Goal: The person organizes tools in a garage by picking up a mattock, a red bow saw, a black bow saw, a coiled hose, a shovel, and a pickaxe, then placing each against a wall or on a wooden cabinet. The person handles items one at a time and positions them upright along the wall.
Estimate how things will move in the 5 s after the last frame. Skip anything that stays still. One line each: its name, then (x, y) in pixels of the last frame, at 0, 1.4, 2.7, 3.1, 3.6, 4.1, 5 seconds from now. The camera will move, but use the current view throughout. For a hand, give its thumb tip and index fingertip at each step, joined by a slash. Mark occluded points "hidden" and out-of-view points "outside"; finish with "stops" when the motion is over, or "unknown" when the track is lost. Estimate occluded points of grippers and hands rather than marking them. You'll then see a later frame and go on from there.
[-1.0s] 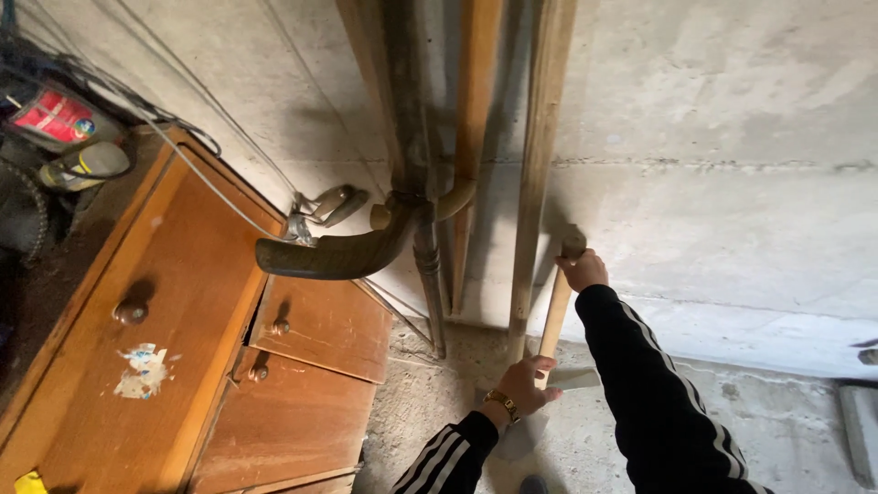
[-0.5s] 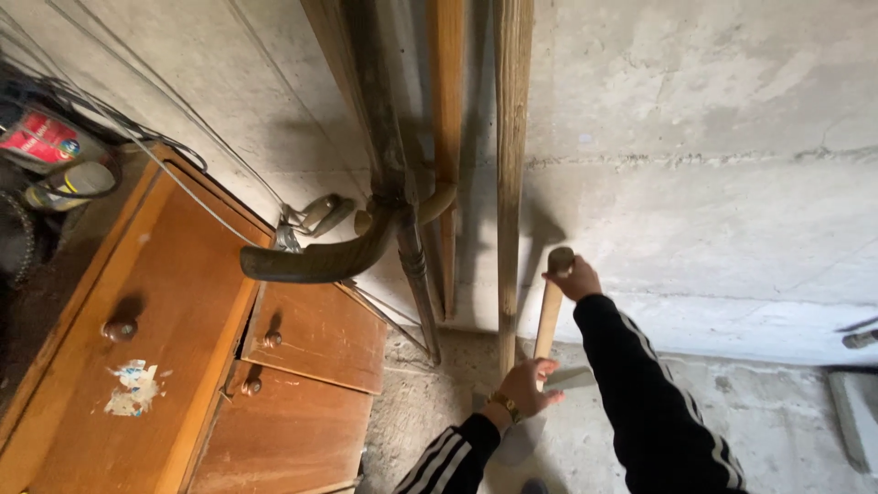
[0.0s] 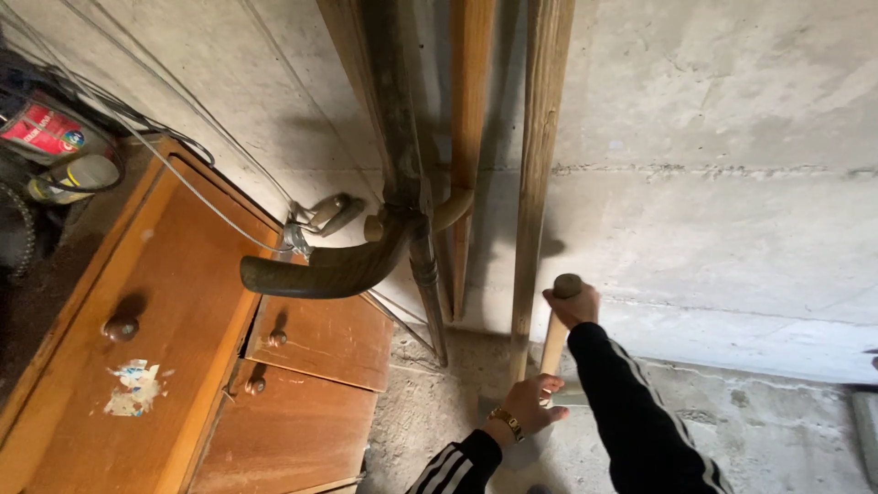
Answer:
left hand: (567, 412)/(564, 386) (595, 417)/(586, 384) outside outside outside outside outside
right hand: (546, 294)/(559, 299) (584, 281)/(615, 274) outside outside outside outside outside

